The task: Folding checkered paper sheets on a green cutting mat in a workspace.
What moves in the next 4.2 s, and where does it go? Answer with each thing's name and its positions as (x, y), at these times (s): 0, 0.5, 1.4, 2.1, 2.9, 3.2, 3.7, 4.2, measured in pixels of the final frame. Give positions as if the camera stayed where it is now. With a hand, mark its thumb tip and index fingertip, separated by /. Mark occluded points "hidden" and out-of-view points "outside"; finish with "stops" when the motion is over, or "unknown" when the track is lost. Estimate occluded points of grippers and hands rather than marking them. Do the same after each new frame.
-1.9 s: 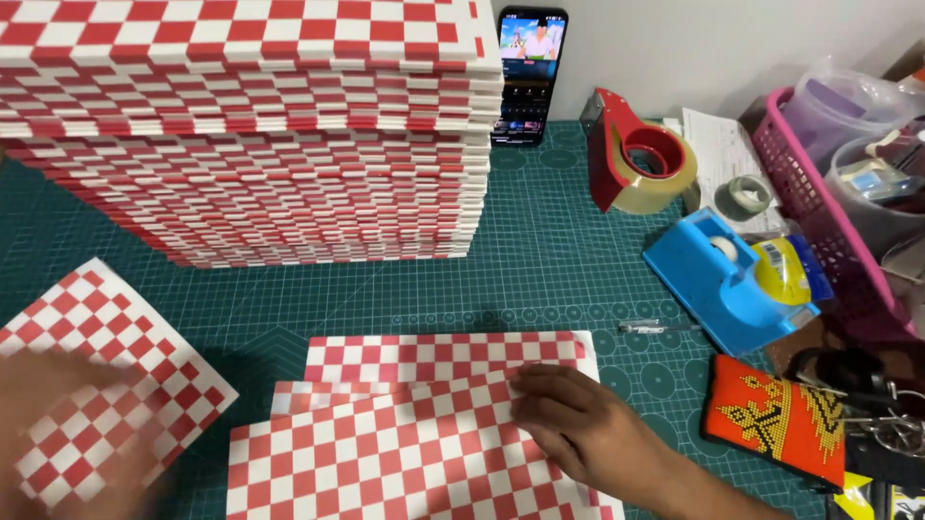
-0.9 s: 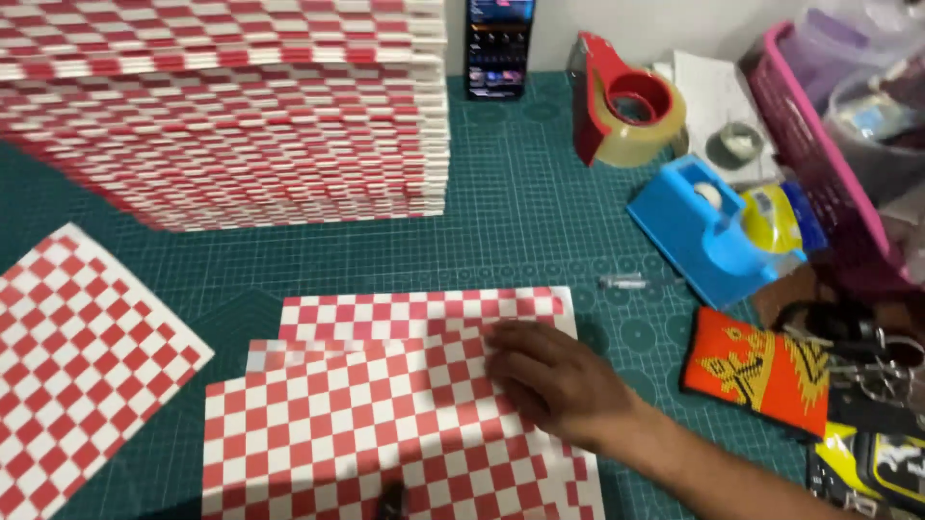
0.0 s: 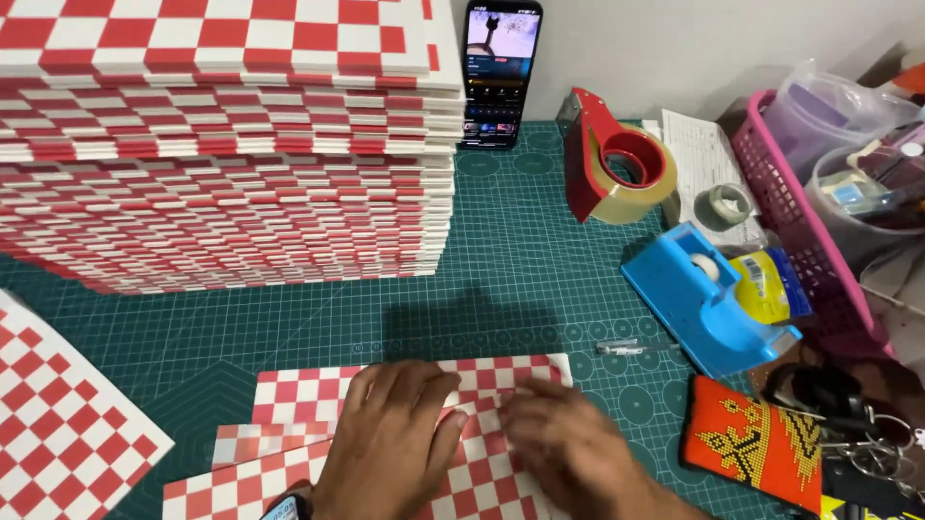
thin bunch of red-and-white checkered paper sheets: (441, 498) (405, 511) (405, 511) (413, 509) (485, 416) (490, 404) (492, 418) (467, 454)
left hand: (461, 410)/(453, 390) (449, 411)/(455, 387) (452, 412)/(465, 425) (455, 422)/(464, 425) (434, 411)/(444, 441) (448, 396)/(450, 411) (453, 406)/(457, 399) (468, 421)/(456, 432)
right hand: (512, 447)/(502, 421) (517, 421)/(514, 387) (518, 429)/(530, 386) (518, 435)/(527, 403) (518, 410)/(520, 391) (514, 418)/(513, 418) (516, 415)/(521, 410) (520, 430)/(518, 404)

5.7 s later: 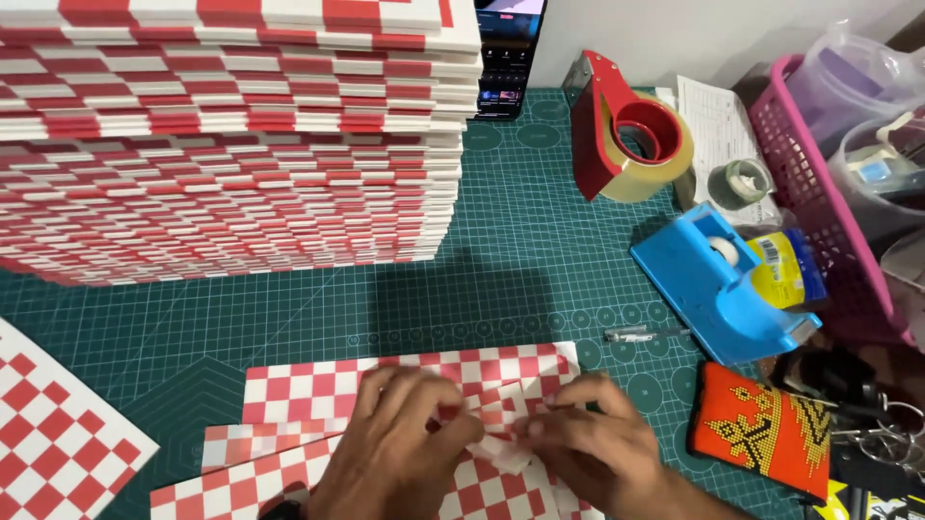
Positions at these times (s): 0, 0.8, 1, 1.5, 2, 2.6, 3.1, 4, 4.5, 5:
right hand: (524, 432)/(530, 420) (528, 431)/(527, 421) (521, 418)/(522, 397) (520, 416)/(522, 388) (531, 420)/(531, 399) (528, 423)/(531, 405) (524, 429)/(531, 413) (526, 419)/(524, 387) (521, 426)/(522, 411) (517, 417)/(516, 396)

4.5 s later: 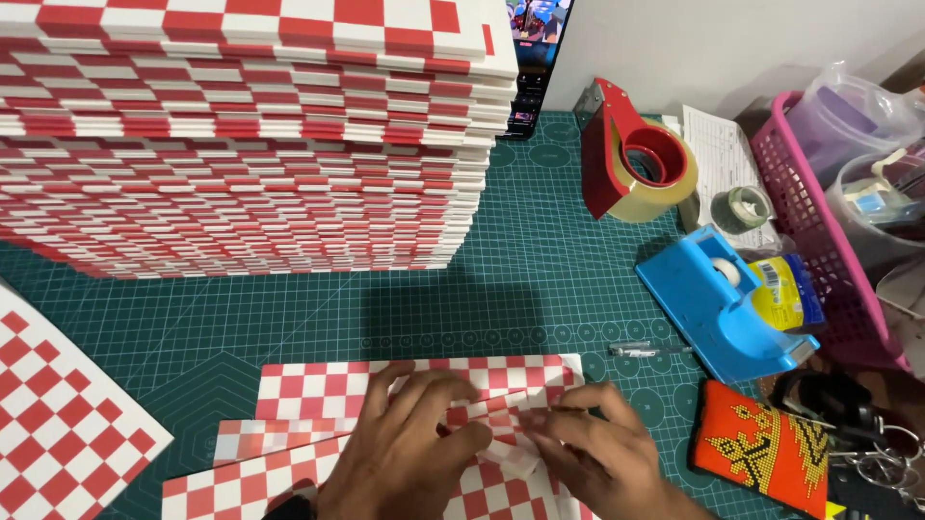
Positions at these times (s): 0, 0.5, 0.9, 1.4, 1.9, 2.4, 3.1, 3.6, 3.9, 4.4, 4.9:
left hand: (460, 446)/(473, 442) (466, 427)/(478, 443) (460, 433)/(476, 440) (464, 445)/(473, 445) (461, 437)/(473, 444) (467, 430)/(480, 437) (464, 431)/(476, 447) (462, 428)/(478, 437) (465, 455)/(475, 444) (458, 442)/(475, 439) (472, 436)/(477, 442)
right hand: (530, 433)/(532, 418) (526, 425)/(525, 404) (533, 433)/(541, 416) (526, 435)/(530, 421) (525, 424)/(525, 407) (531, 423)/(529, 389) (524, 426)/(528, 399) (528, 425)/(530, 393) (529, 435)/(536, 416) (522, 426)/(525, 408) (525, 425)/(525, 397)

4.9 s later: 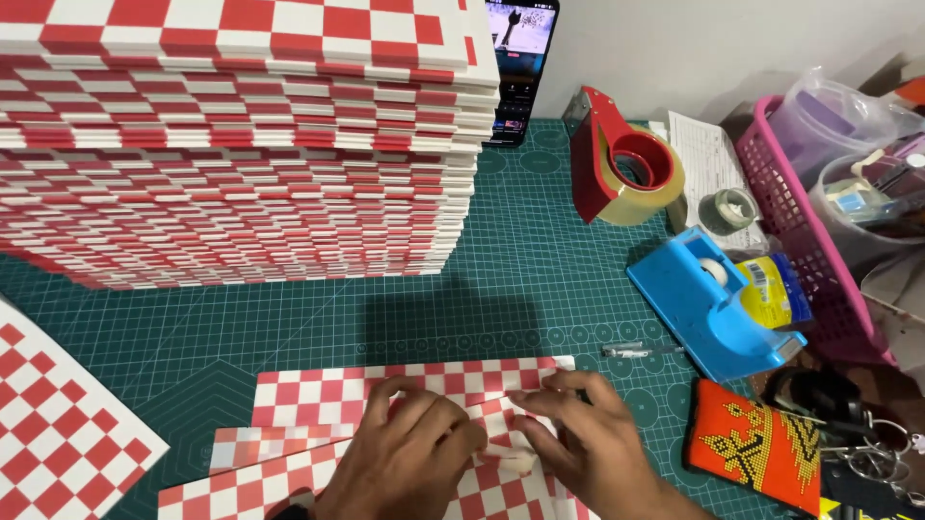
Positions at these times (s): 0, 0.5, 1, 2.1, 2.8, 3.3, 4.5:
thin bunch of red-and-white checkered paper sheets: (431, 497) (430, 498) (427, 505) (423, 514) (429, 502) (435, 489) (412, 450)
left hand: (467, 438)/(472, 445) (457, 439)/(468, 442) (463, 433)/(471, 443) (459, 430)/(469, 443) (459, 440)/(475, 438) (451, 450)/(467, 447) (472, 422)/(472, 433)
right hand: (521, 427)/(520, 399) (525, 445)/(524, 429) (521, 428)/(522, 410) (524, 437)/(530, 417) (530, 431)/(534, 403) (525, 446)/(532, 427) (531, 406)/(520, 403)

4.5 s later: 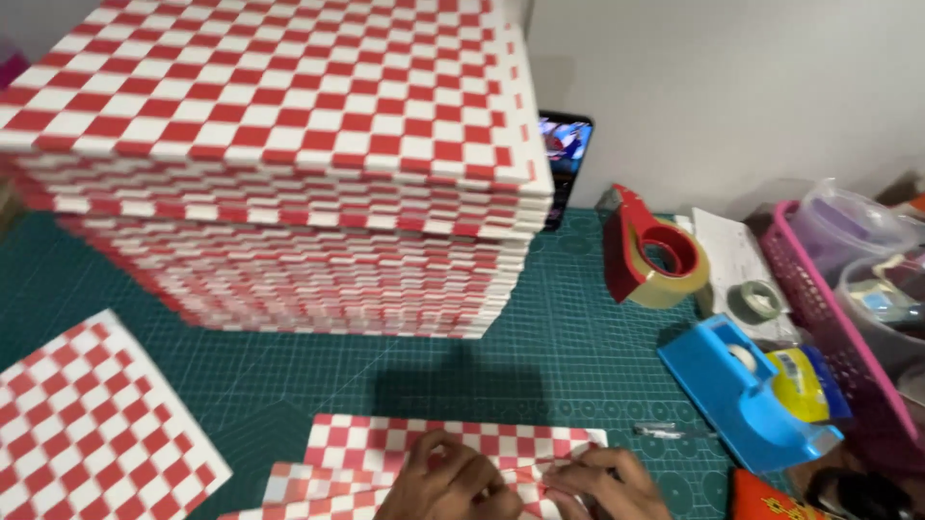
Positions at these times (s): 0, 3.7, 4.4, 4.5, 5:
thin bunch of red-and-white checkered paper sheets: (441, 510) hidden outside outside outside

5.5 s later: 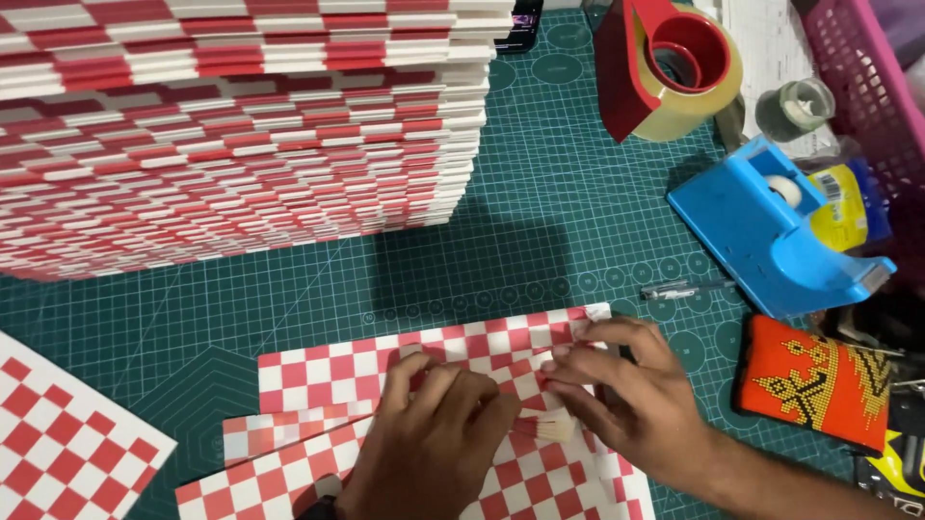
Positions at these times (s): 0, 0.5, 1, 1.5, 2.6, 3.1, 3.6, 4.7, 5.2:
thin bunch of red-and-white checkered paper sheets: (441, 481) (451, 475) (462, 469) (461, 470) (463, 470) (465, 473) (462, 476) outside (405, 485)
left hand: (488, 388)/(496, 407) (494, 390)/(504, 400) (492, 406)/(498, 408) (495, 408)/(500, 402) (487, 404)/(507, 405) (495, 400)/(513, 400) (493, 395)/(505, 408) (517, 472)/(526, 479) outside/(500, 480)
right hand: (553, 394)/(564, 355) (555, 391)/(557, 371) (553, 397)/(561, 378) (556, 401)/(564, 387) (552, 390)/(563, 365) (554, 394)/(560, 368) (556, 388)/(559, 373) outside/(610, 431) (646, 488)/(529, 440)

